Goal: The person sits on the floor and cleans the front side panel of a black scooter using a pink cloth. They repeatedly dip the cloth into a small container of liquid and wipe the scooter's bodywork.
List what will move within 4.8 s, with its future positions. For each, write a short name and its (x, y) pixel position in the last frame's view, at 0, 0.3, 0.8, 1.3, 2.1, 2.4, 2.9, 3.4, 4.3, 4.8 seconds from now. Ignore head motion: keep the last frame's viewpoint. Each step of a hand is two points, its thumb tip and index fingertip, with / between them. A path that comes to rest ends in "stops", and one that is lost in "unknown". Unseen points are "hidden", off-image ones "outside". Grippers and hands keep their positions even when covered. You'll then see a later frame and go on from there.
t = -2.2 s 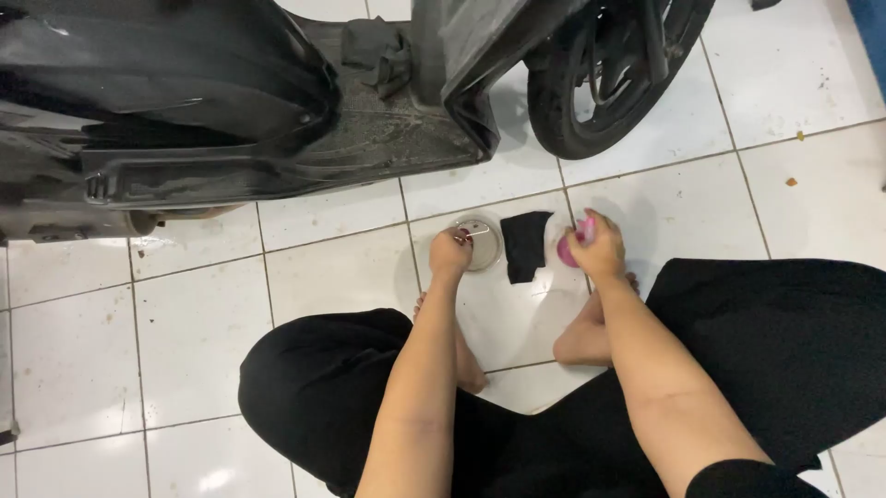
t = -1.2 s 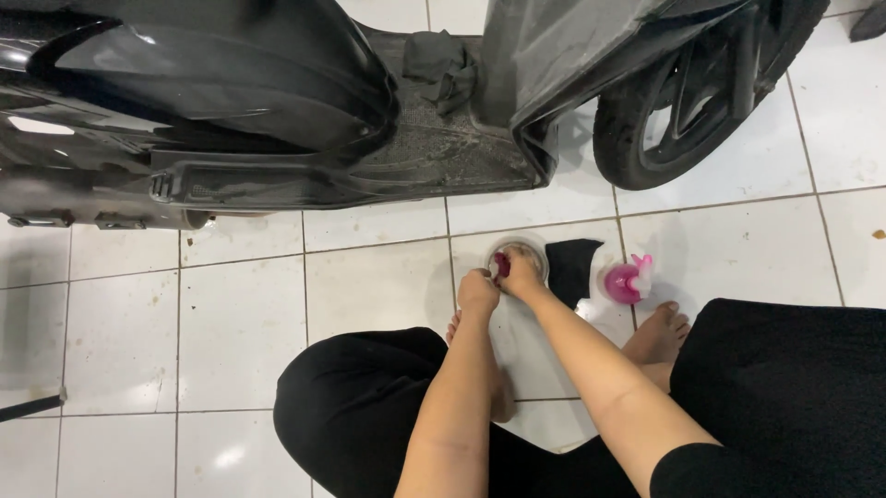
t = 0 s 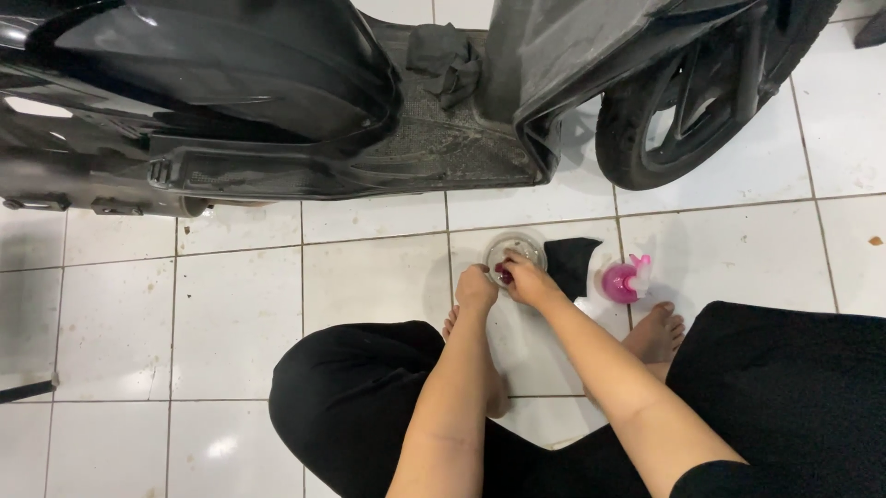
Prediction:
small pink cloth: (504, 273) (505, 273) (503, 272) (503, 269) (544, 262) (556, 251) (580, 205) (687, 100) outside hidden
left hand: (491, 286)/(486, 271) (489, 286)/(487, 269) (484, 288)/(485, 270) (484, 287)/(485, 271) (492, 272)/(490, 260) (497, 271)/(494, 259) (527, 254)/(526, 243) (528, 254)/(528, 244) (617, 284)/(610, 258) (597, 321)/(594, 288)
right hand: (509, 283)/(501, 271) (512, 283)/(502, 261) (511, 275)/(507, 266) (515, 273)/(511, 266) (527, 269)/(531, 252) (541, 255)/(548, 240) (564, 217)/(580, 193) (668, 131)/(704, 104) unknown

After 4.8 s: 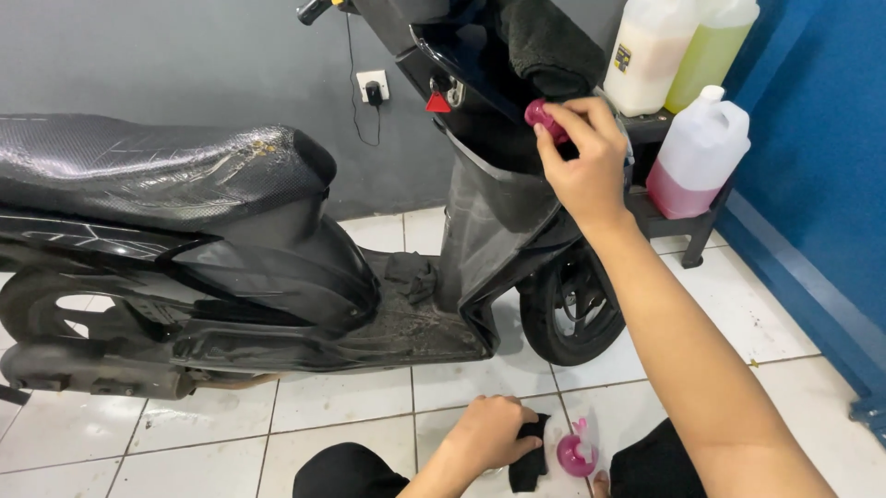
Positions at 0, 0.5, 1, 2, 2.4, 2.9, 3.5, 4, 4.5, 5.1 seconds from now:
small pink cloth: (543, 118) (522, 114) (534, 100) (521, 114) (545, 115) (532, 117) (520, 102) (535, 108) (544, 121) (542, 121)
left hand: (539, 443)/(535, 420) (535, 443)/(533, 422) (538, 450)/(536, 434) (533, 458)/(532, 435) (534, 459)/(535, 437) (533, 466)/(534, 448) (527, 465)/(532, 442) (528, 469)/(530, 445) stops
right hand: (544, 121)/(545, 107) (523, 122)/(521, 105) (535, 107)/(536, 89) (527, 121)/(524, 106) (548, 119)/(548, 108) (539, 122)/(536, 114) (528, 107)/(525, 97) (543, 112)/(539, 103) (553, 122)/(548, 116) (548, 123)/(545, 117)

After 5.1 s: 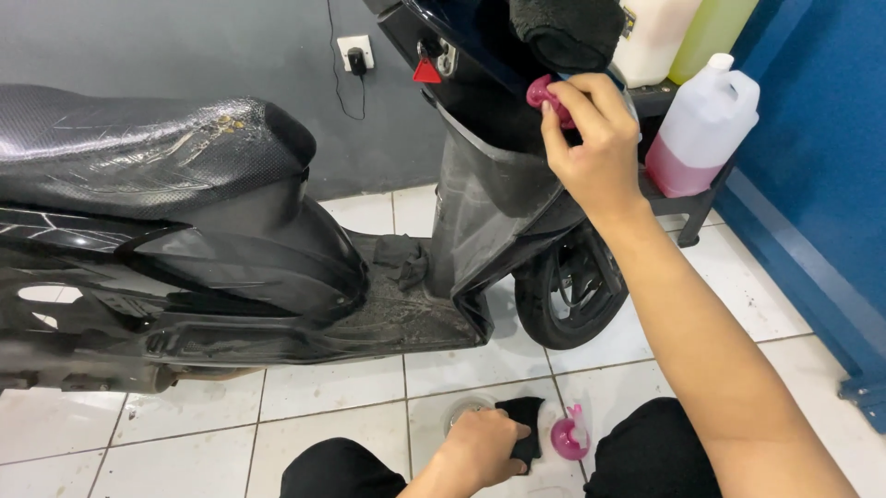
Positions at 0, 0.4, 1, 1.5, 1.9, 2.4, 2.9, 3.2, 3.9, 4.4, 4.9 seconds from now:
small pink cloth: (545, 95) (537, 93) (551, 106) (532, 84) (551, 107) (568, 103) (590, 116) (592, 113) (585, 133) (575, 132) (584, 132)
left hand: (525, 470)/(525, 437) (524, 472)/(526, 440) (520, 472)/(523, 441) (520, 473)/(526, 440) (519, 473)/(523, 439) (523, 471)/(529, 437) (520, 467)/(529, 430) (523, 469)/(532, 433) (518, 465)/(535, 424) (520, 466)/(534, 429) (523, 466)/(542, 429)
right hand: (553, 98)/(549, 91) (552, 96)/(548, 87) (558, 109)/(557, 99) (544, 89)/(537, 78) (560, 111)/(555, 101) (575, 106)/(573, 95) (595, 118)/(593, 105) (598, 116)/(598, 103) (586, 138)/(587, 120) (579, 136)/(577, 122) (585, 135)/(585, 123)

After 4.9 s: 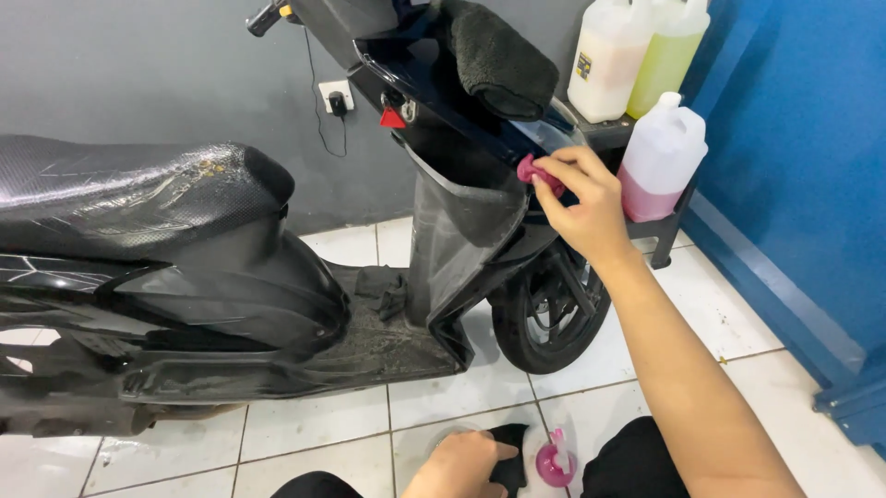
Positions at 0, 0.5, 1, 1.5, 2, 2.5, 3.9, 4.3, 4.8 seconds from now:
small pink cloth: (536, 172) (545, 166) (557, 170) (551, 199) (546, 210) (580, 199) (563, 182) (564, 203) (536, 244)
right hand: (537, 174)/(536, 163) (548, 169)/(549, 157) (561, 171)/(561, 163) (556, 202)/(555, 192) (550, 209)/(550, 203) (582, 199)/(581, 192) (562, 183)/(564, 175) (565, 202)/(565, 196) (534, 242)/(541, 241)

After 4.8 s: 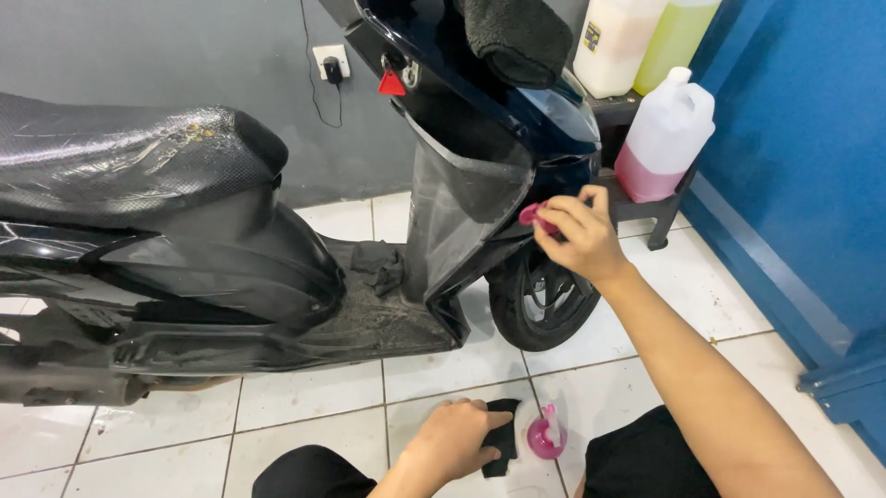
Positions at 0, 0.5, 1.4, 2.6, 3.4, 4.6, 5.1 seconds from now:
small pink cloth: (536, 217) (525, 209) (542, 227) (566, 183) (525, 219) (454, 284) (435, 302)
right hand: (534, 216)/(541, 214) (527, 208)/(527, 209) (542, 229)/(543, 230) (569, 184)/(566, 174) (527, 216)/(529, 217) (457, 286)/(458, 284) (437, 305)/(435, 301)

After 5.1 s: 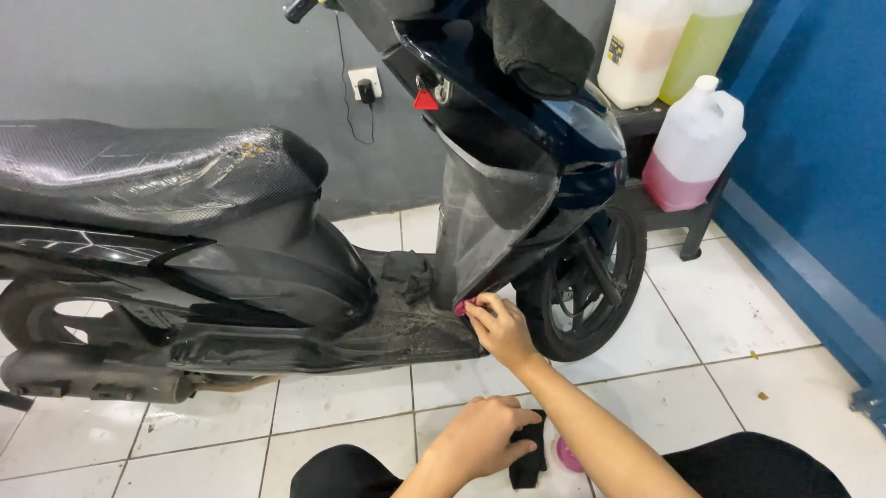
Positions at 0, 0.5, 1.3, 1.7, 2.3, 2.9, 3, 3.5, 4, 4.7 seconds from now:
small pink cloth: (467, 306) (467, 308) (497, 342) (498, 346) (488, 323) (533, 264) (556, 250) (542, 232) (580, 212) (545, 245)
left hand: (531, 447)/(538, 420) (539, 449)/(544, 426) (539, 448)/(543, 428) (538, 446)/(542, 429) (536, 444)/(541, 430) (544, 446)/(539, 430) (540, 450)/(530, 438) (537, 446)/(531, 433) stops
right hand: (469, 309)/(467, 305) (469, 312)/(469, 309) (496, 343)/(494, 341) (494, 337)/(493, 344) (488, 317)/(491, 321) (535, 262)/(541, 260) (556, 249)/(560, 249) (540, 234)/(543, 230) (580, 214)/(583, 212) (544, 246)/(548, 242)

